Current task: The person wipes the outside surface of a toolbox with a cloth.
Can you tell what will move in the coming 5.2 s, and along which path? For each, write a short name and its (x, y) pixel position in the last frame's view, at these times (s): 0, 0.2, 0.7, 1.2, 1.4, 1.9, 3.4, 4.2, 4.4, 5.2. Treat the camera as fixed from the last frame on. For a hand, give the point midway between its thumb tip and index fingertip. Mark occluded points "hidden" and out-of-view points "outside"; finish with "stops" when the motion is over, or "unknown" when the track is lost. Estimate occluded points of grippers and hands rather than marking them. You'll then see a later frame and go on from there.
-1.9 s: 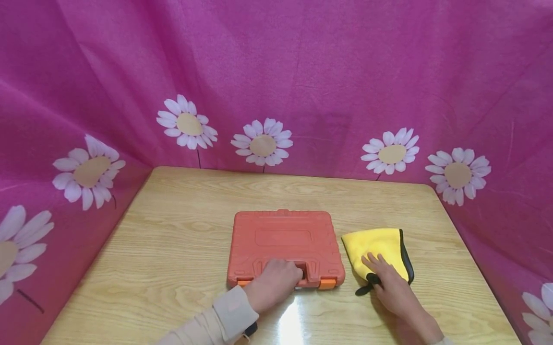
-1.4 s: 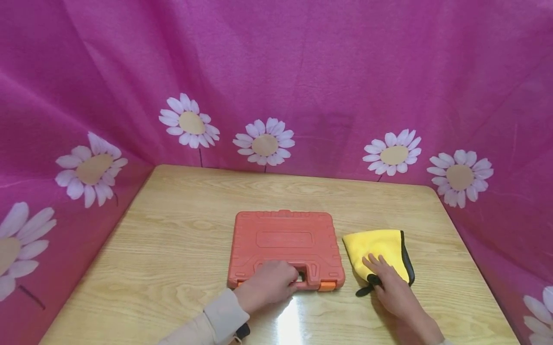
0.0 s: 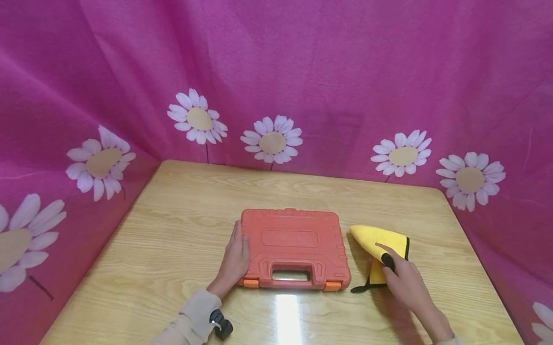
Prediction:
yellow cloth with black trim: (380, 246) (372, 241) (340, 220) (306, 211) (294, 209) (268, 214) (300, 216) (328, 219) (328, 220) (310, 220)
right hand: (378, 250) (374, 240) (339, 225) (299, 221) (285, 218) (249, 221) (280, 227) (307, 224) (306, 225) (288, 227)

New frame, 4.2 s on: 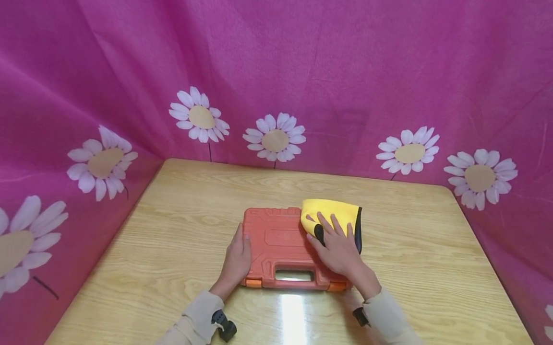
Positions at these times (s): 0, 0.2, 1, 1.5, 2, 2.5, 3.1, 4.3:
yellow cloth with black trim: (332, 218) (332, 219) (313, 219) (279, 219) (265, 220) (263, 228) (264, 233) (299, 234)
right hand: (310, 224) (309, 225) (291, 226) (259, 229) (246, 228) (245, 235) (243, 241) (279, 244)

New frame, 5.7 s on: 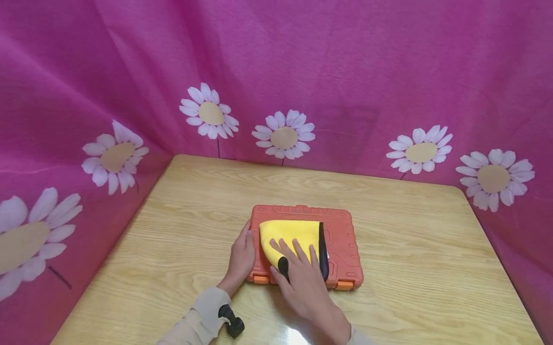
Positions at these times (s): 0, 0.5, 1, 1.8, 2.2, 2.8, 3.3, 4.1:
yellow cloth with black trim: (293, 241) (274, 244) (289, 242) (345, 244) (355, 245) (358, 246) (361, 246) (361, 244)
right hand: (275, 250) (254, 256) (269, 259) (322, 254) (334, 254) (339, 255) (343, 255) (346, 248)

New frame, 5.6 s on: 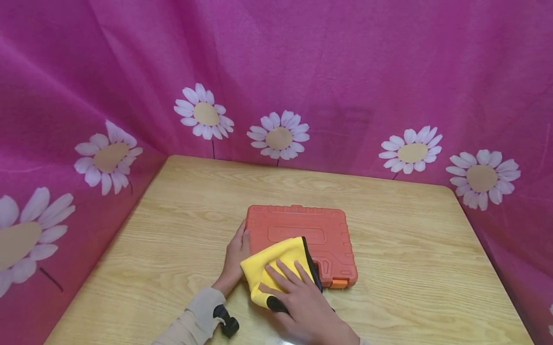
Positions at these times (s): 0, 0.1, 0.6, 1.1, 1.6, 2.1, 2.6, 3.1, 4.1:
yellow cloth with black trim: (278, 266) (281, 265) (300, 267) (324, 266) (336, 268) (351, 272) (366, 274) (385, 272) (433, 254)
right hand: (267, 292) (271, 292) (290, 295) (312, 294) (324, 295) (339, 298) (371, 276) (397, 262) (442, 243)

